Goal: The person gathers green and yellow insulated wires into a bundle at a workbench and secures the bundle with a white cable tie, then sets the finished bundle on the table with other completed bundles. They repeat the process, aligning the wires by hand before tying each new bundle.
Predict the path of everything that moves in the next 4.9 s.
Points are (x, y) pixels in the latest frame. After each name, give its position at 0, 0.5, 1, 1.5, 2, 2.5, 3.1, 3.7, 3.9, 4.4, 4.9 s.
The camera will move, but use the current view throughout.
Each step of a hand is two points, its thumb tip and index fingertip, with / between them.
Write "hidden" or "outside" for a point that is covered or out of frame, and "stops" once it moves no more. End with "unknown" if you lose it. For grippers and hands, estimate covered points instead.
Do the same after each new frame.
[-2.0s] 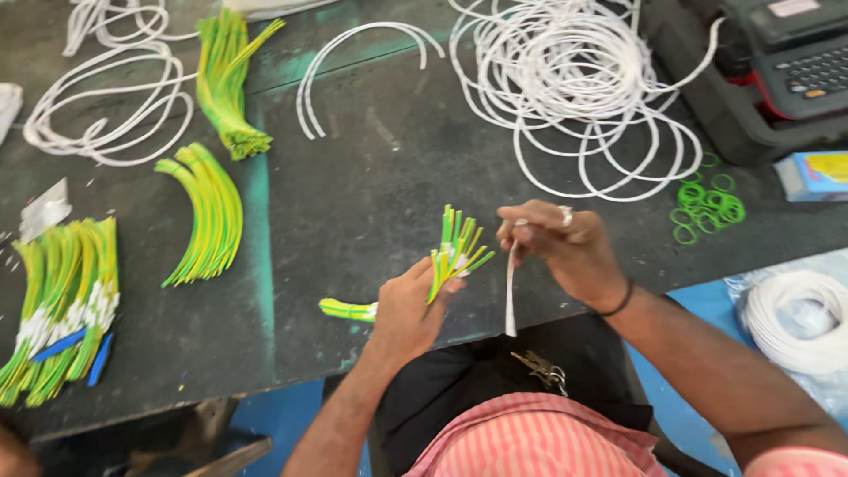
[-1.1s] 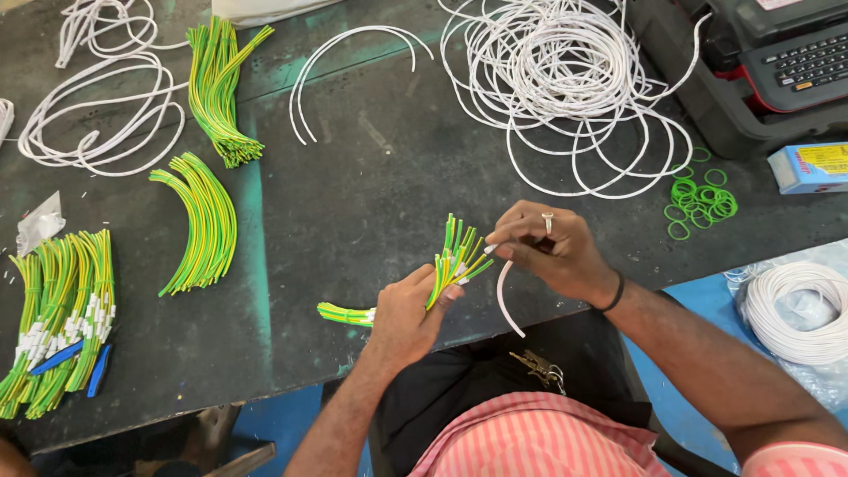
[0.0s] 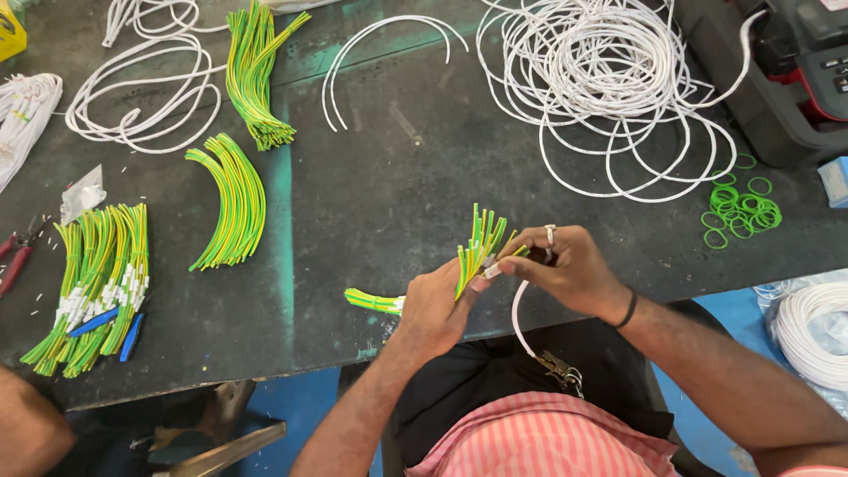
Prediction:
green and yellow wire bundle: (450, 286) (484, 293) (536, 295) (536, 294) (518, 292) (500, 294) (514, 298) stops
short white sleeve tube: (515, 307) (573, 310) (606, 310) (584, 313) (551, 321) (586, 291) (602, 291) (597, 299) (595, 299) (620, 301) (594, 276)
left hand: (484, 282)/(487, 262) (510, 287)/(518, 281) (563, 301)/(565, 301) (566, 299)/(580, 280) (553, 299)/(541, 281) (533, 290)/(536, 272) (551, 301)/(547, 283) (555, 300)/(552, 280) (557, 299)/(551, 279) (553, 298)/(548, 280) (557, 300)/(547, 285)
right hand: (504, 266)/(503, 267) (551, 275)/(549, 276) (586, 268)/(584, 264) (601, 299)/(588, 260) (553, 283)/(545, 277) (603, 258)/(588, 245) (581, 269)/(580, 260) (575, 280)/(574, 276) (584, 285)/(579, 269) (609, 250)/(612, 238) (594, 265)/(589, 253)

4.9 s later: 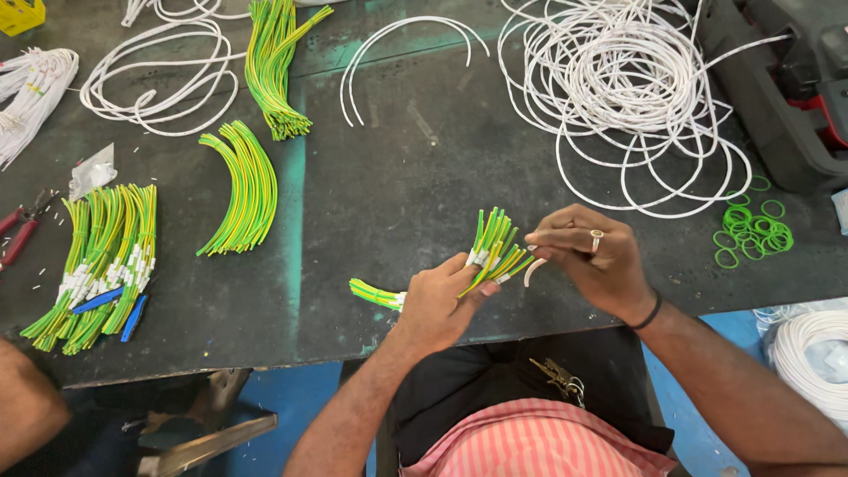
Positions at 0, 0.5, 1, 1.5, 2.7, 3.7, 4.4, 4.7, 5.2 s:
green and yellow wire bundle: (457, 282) (460, 285) (465, 286) (466, 284) (466, 287) (476, 289) stops
short white sleeve tube: (537, 264) (542, 275) (568, 272) (567, 262) (578, 258) hidden (586, 250) (565, 262) (552, 264)
left hand: (495, 289)/(488, 273) (499, 292)/(488, 282) (505, 295)/(491, 285) (506, 291)/(492, 282) (502, 290)/(497, 276) (509, 296)/(506, 283) stops
right hand: (539, 252)/(531, 237) (543, 256)/(534, 244) (556, 262)/(551, 226) (562, 241)/(572, 221) (582, 230)/(571, 213) (548, 267)/(540, 260) (571, 241)/(566, 208) (555, 244)/(554, 235) (552, 253)/(548, 242)

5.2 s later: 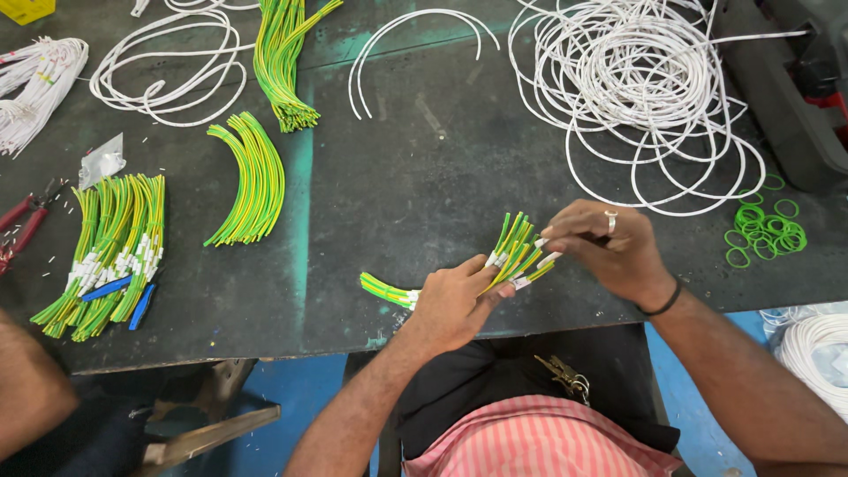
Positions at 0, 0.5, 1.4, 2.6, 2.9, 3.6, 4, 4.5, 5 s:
short white sleeve tube: (553, 257) (561, 258) (559, 289) (564, 264) (564, 279) (586, 235) (575, 239) (571, 250) (567, 260)
left hand: (511, 291)/(501, 279) (509, 293)/(501, 282) (502, 273)/(496, 261) (516, 294)/(507, 285) (519, 298)/(508, 286) (513, 294)/(508, 281) (512, 288)/(503, 275) (513, 293)/(504, 282) (518, 298)/(508, 285)
right hand: (553, 246)/(549, 235) (555, 249)/(545, 240) (549, 251)/(540, 255) (552, 249)/(548, 245) (554, 256)/(544, 255) (619, 227)/(600, 219) (578, 246)/(569, 242) (552, 249)/(540, 237) (532, 279)/(532, 240)

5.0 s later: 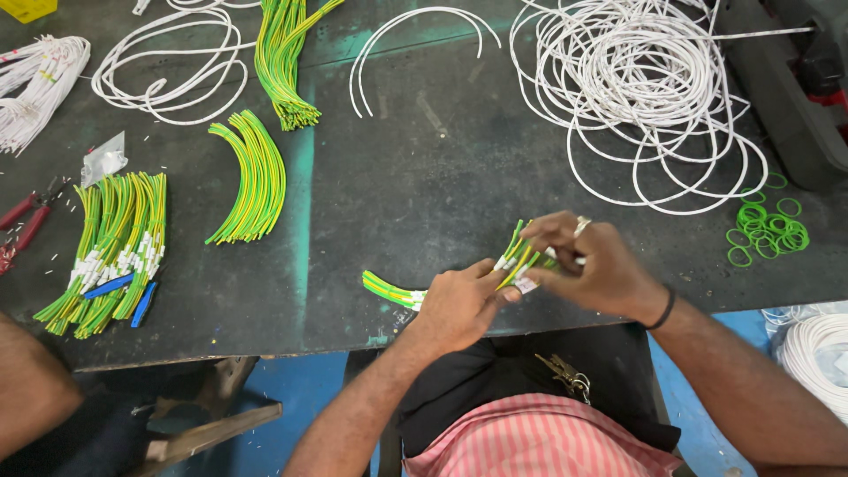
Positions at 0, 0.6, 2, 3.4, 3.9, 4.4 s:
green and yellow wire bundle: (477, 285) (476, 287) (482, 289) (466, 281) (494, 325) (503, 286)
short white sleeve tube: (564, 257) (569, 227) (563, 257) (569, 227) stops
left hand: (515, 295)/(505, 282) (515, 296)/(502, 288) (519, 298)/(506, 289) (498, 290)/(503, 278) (511, 357)/(525, 332) (511, 312)/(501, 278)
right hand: (529, 276)/(529, 237) (576, 236)/(567, 217) (558, 243)/(546, 235) (564, 214)/(569, 183) (538, 273)/(519, 282) (558, 201)/(519, 212)

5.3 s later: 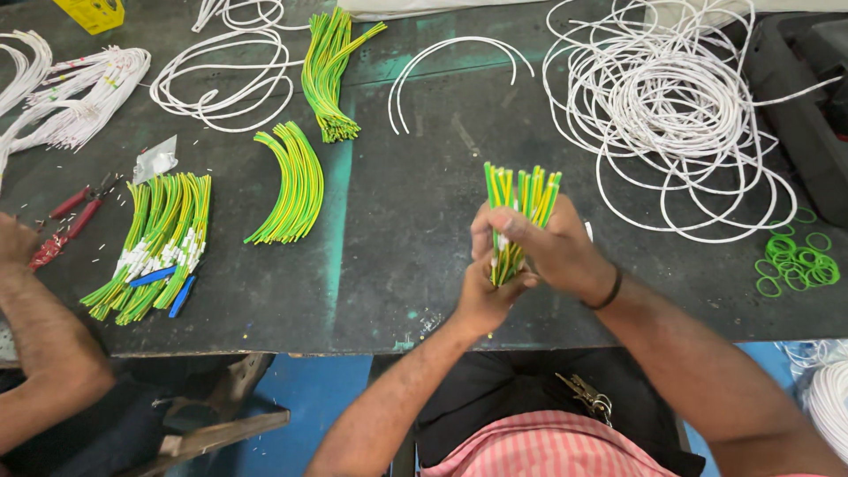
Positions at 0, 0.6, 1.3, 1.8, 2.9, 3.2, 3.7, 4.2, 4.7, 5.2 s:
green and yellow wire bundle: (509, 260) (513, 259) (520, 273) (538, 268) (543, 277) (535, 284) (527, 278) (527, 278) (511, 269) (506, 284)
left hand: (536, 278)/(527, 272) (540, 303)/(531, 300) (529, 295)/(534, 260) (500, 329)/(502, 266) (543, 296)/(529, 221) (556, 257)/(540, 215) (535, 263)/(533, 222) (537, 263)/(528, 256) (520, 271)/(515, 260) (510, 300)/(509, 286)
right hand: (498, 216)/(482, 230) (537, 163)/(472, 178) (517, 298)/(495, 272) (516, 319)/(497, 271) (521, 331)/(504, 290) (512, 342)/(508, 316) (517, 326)/(515, 327) (515, 328)/(512, 325) (508, 325)/(507, 331) (510, 331)/(507, 337)

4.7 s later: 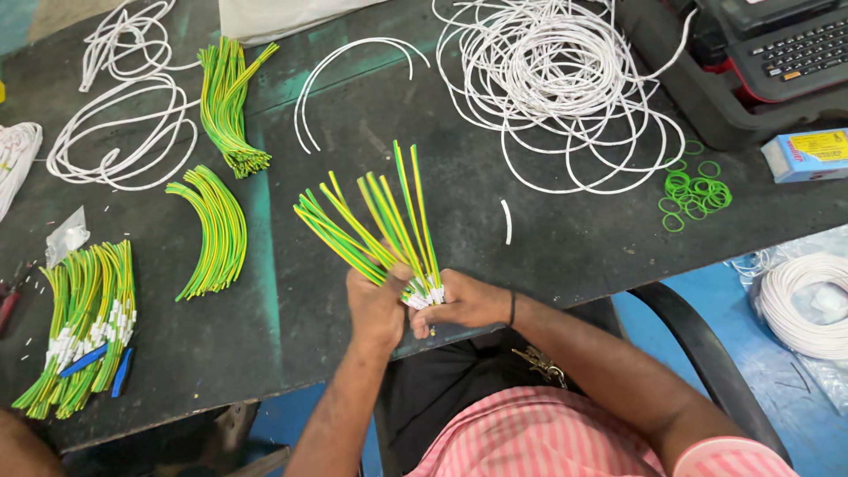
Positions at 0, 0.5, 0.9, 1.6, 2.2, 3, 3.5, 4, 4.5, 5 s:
green and yellow wire bundle: (407, 268) (401, 284) (406, 282) (403, 282) (410, 249) (426, 242) (385, 300) (413, 294) (397, 293) (384, 288)
green rubber band: hidden hidden hidden hidden hidden hidden hidden hidden (649, 202) (545, 217)
left hand: (411, 268)/(408, 258) (398, 300)/(398, 287) (422, 306)/(418, 272) (443, 310)/(443, 299) (453, 300)/(448, 262) (438, 272)/(426, 268) (423, 282)/(408, 274) (455, 281)/(442, 280) (446, 273)/(430, 275) (435, 264)/(415, 264)
right hand: (416, 320)/(419, 325) (418, 326)/(419, 330) (421, 330)/(416, 326) (451, 335)/(424, 279) (375, 265)/(406, 281) (406, 221)/(424, 232) (461, 178)/(469, 222) (516, 173)/(512, 196) (654, 208)/(651, 198) (550, 204)/(552, 200)

